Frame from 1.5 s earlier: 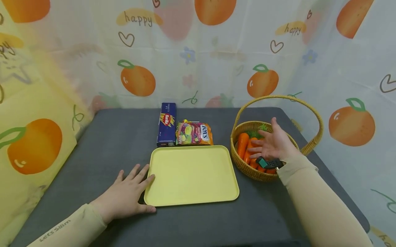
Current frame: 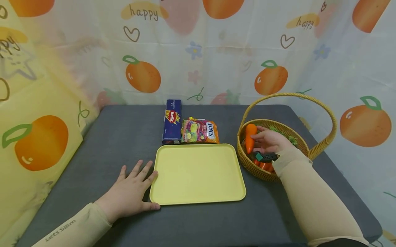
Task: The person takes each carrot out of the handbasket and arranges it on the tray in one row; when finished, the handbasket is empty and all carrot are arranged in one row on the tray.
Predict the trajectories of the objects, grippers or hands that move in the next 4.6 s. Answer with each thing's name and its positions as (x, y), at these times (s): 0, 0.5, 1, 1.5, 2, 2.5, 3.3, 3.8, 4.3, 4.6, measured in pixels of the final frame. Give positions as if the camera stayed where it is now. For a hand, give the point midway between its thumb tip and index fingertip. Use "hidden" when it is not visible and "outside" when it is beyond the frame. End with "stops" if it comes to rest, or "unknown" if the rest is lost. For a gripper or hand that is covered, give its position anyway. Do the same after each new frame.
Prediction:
orange carrot with green top: (250, 138) (253, 140) (200, 162) (168, 172) (161, 178) (166, 178) stops
right hand: (249, 130) (250, 132) (197, 151) (164, 162) (156, 168) (168, 159) (267, 120) (275, 130) (268, 132) (264, 131)

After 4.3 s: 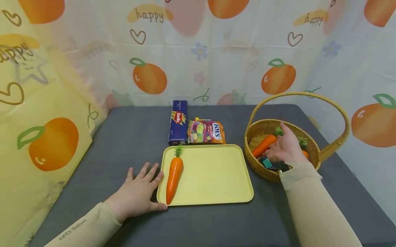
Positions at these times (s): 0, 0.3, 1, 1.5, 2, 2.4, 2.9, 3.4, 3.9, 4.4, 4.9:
orange carrot with green top: (264, 145) (263, 143) (259, 140) (252, 140) (260, 133) (266, 131) (249, 145) (222, 158) (200, 169) (191, 175) (186, 180)
right hand: (276, 133) (272, 132) (258, 127) (250, 131) (255, 128) (261, 129) (246, 144) (218, 159) (193, 170) (182, 175) (178, 176)

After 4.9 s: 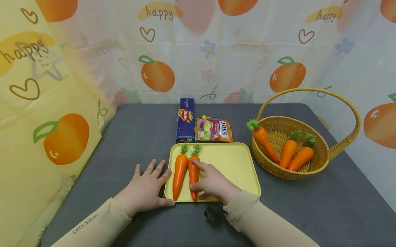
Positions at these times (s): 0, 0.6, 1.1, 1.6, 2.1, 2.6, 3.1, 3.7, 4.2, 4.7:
orange carrot with green top: (265, 143) (265, 143) (265, 143) (265, 143) (266, 144) (267, 143) (264, 140) (269, 136) (242, 148) (216, 159)
right hand: (186, 174) (210, 155) (274, 124) unknown

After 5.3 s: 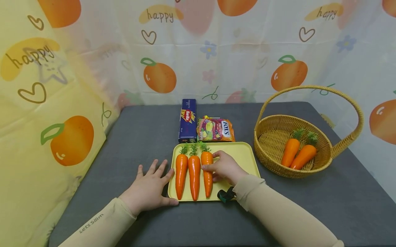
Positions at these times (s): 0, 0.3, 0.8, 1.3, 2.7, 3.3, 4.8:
orange carrot with green top: (290, 152) (290, 152) (290, 152) hidden (279, 145) (269, 138) (276, 136)
right hand: (203, 162) (204, 163) (219, 146) (271, 114) (295, 121) (264, 126) (273, 125)

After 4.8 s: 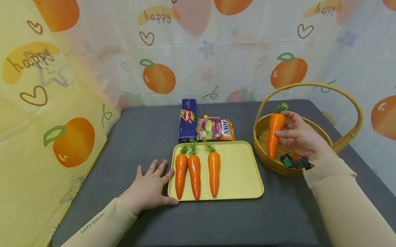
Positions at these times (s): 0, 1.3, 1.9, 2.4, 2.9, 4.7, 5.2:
orange carrot with green top: (275, 134) (229, 170) (232, 172) stops
orange carrot with green top: (301, 155) (301, 155) (301, 155) (301, 155) (301, 155) (270, 141) (264, 140)
right hand: (272, 123) (222, 159) (225, 159) (242, 141) (310, 119) (269, 129) (261, 134)

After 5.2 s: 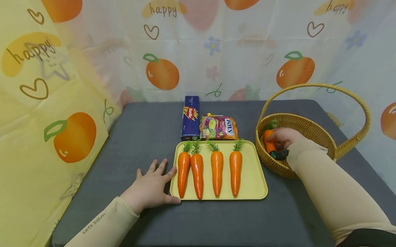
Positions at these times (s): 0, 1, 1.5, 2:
orange carrot with green top: (270, 141) (274, 134) (261, 158) hidden
right hand: (265, 134) (267, 120) (256, 139) unknown

